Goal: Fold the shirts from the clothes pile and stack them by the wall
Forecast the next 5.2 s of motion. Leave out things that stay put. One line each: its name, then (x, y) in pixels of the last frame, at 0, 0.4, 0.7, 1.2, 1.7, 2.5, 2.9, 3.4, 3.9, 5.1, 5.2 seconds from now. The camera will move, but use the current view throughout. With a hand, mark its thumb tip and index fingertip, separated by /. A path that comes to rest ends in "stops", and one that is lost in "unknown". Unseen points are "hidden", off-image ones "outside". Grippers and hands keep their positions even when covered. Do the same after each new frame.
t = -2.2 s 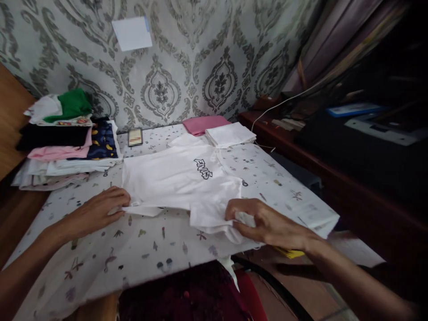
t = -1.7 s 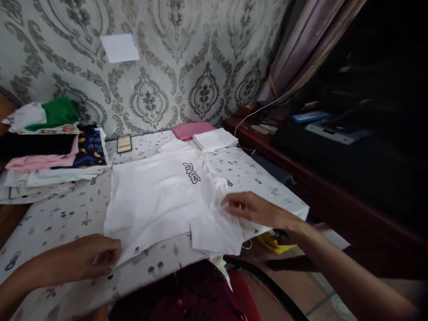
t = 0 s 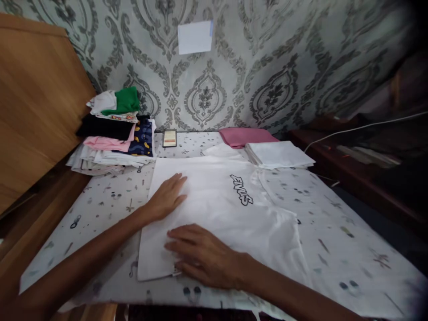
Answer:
white T-shirt with black print: (211, 210) (213, 215) (212, 210) (210, 210) (213, 213) (215, 210) (211, 204) (210, 203) (212, 211) (227, 207) (228, 207)
left hand: (182, 191)/(183, 177) (180, 209)/(182, 193) (214, 243)/(224, 231) (211, 253)/(228, 242) (233, 247)/(247, 235) (208, 183)/(208, 172) (174, 160)/(174, 156) (168, 160)/(167, 162) (157, 177)/(167, 175) (239, 137)/(230, 143) (241, 138)/(232, 144)
right hand: (176, 269)/(165, 251) (258, 316)/(248, 288) (290, 314)/(270, 313) (303, 276)/(302, 265) (325, 278)/(336, 290) (234, 170)/(231, 166) (228, 148)/(227, 145) (231, 141)/(234, 139) (262, 173)/(262, 169) (254, 172)/(253, 171) (255, 171)/(254, 169)

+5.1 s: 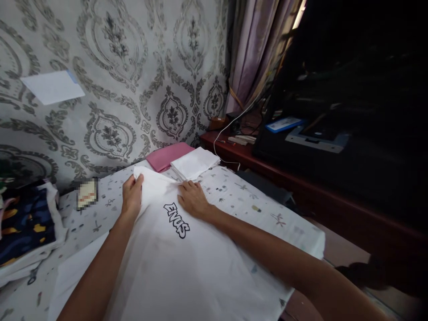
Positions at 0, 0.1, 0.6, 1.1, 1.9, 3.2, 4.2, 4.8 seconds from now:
white T-shirt with black print: (164, 254) (164, 254) (163, 257) (165, 258) (171, 254) (170, 254) (171, 255) (172, 264)
left hand: (144, 174)/(141, 180) (146, 174)/(143, 181) (159, 186)/(156, 196) (165, 197)/(166, 187) (169, 177)/(173, 175) (177, 175)/(177, 178) (180, 193)/(184, 191) (181, 199)/(183, 196)
right hand: (178, 195)/(179, 192) (179, 194)/(180, 190) (179, 193)/(180, 186) (181, 193)/(181, 187) (184, 192)/(185, 190) (185, 188)/(182, 184) (187, 187)/(183, 187) (188, 186)/(182, 185)

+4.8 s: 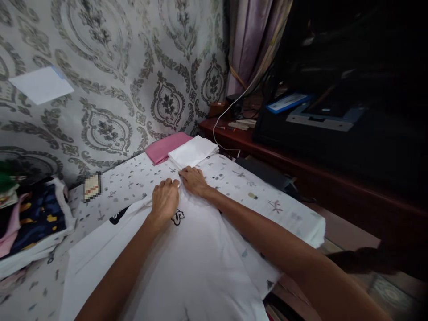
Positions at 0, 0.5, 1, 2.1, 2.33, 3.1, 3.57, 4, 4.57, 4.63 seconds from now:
white T-shirt with black print: (167, 250) (159, 261) (153, 270) (148, 278) (148, 275) (159, 259) (159, 267) (149, 278) (155, 269) (157, 273)
left hand: (175, 190)/(178, 187) (175, 212)/(180, 201) (82, 262)/(90, 256) (64, 285)/(76, 275) (64, 283)/(77, 272) (120, 239)/(118, 221) (94, 257)/(85, 239) (95, 257)/(86, 238) (105, 261)/(97, 239) (99, 264)/(92, 243)
right hand: (183, 177)/(178, 176) (183, 177)/(180, 177) (172, 200)/(170, 204) (184, 210)/(177, 211) (186, 205)/(180, 209) (161, 194)/(160, 183) (158, 197)/(157, 185) (150, 243)/(143, 227) (167, 192)/(168, 181) (169, 192)/(170, 181)

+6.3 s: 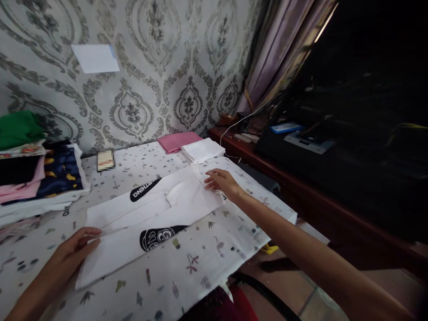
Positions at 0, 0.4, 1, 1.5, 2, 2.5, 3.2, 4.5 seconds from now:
white T-shirt with black print: (157, 214) (157, 215) (164, 211) (168, 208) (171, 206) (167, 205) (165, 206) (162, 204)
left hand: (102, 233)/(100, 231) (124, 211)/(120, 210) (187, 179)/(185, 181) (194, 179)/(188, 179) (193, 169)/(190, 170) (194, 173)/(191, 173) (188, 181)/(185, 176) (104, 229)/(100, 222)
right hand: (208, 172)/(205, 174) (224, 189)/(223, 199) (224, 200)/(226, 205) (224, 200)/(225, 203) (225, 199)/(228, 202) (234, 192)/(230, 190) (195, 183)/(192, 183) (169, 193)/(168, 182)

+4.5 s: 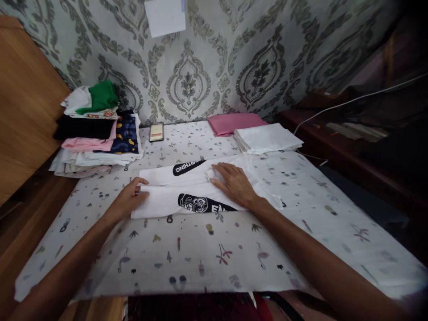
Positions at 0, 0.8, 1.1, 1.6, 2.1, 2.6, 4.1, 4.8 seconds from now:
left hand: (150, 192)/(148, 186) (145, 194)/(143, 182) (148, 197)/(149, 184) (167, 215)/(164, 193) (141, 192)/(137, 194) (137, 194)/(134, 192) (144, 171)/(145, 168) (169, 154)/(169, 152)
right hand: (211, 179)/(212, 166) (207, 187)/(209, 169) (188, 200)/(184, 200) (180, 216)/(171, 205) (177, 215)/(169, 204) (155, 216)/(147, 209) (136, 230)/(138, 214) (178, 207)/(174, 204)

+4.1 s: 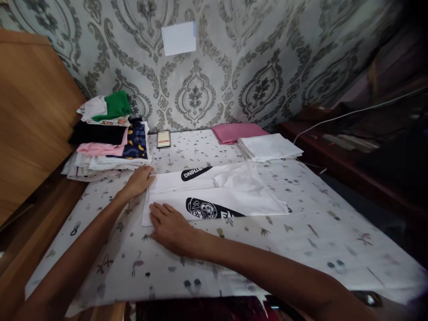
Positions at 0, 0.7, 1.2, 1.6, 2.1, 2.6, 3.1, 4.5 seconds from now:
white T-shirt with black print: (211, 192) (221, 189) (232, 192) (232, 193) (233, 191) (229, 191) (230, 192) (233, 192)
left hand: (155, 176)/(155, 173) (184, 160)/(182, 157) (211, 172)/(207, 170) (209, 169)/(209, 168) (195, 229)/(204, 223) (183, 232)/(193, 219) (168, 245)/(179, 232) (189, 217)/(187, 214)
right hand: (150, 233)/(150, 217) (193, 210)/(189, 208) (217, 208)/(215, 208) (226, 209)/(225, 208) (201, 185)/(194, 180) (191, 187)/(188, 178) (189, 188)/(188, 179) (195, 213)/(193, 217)

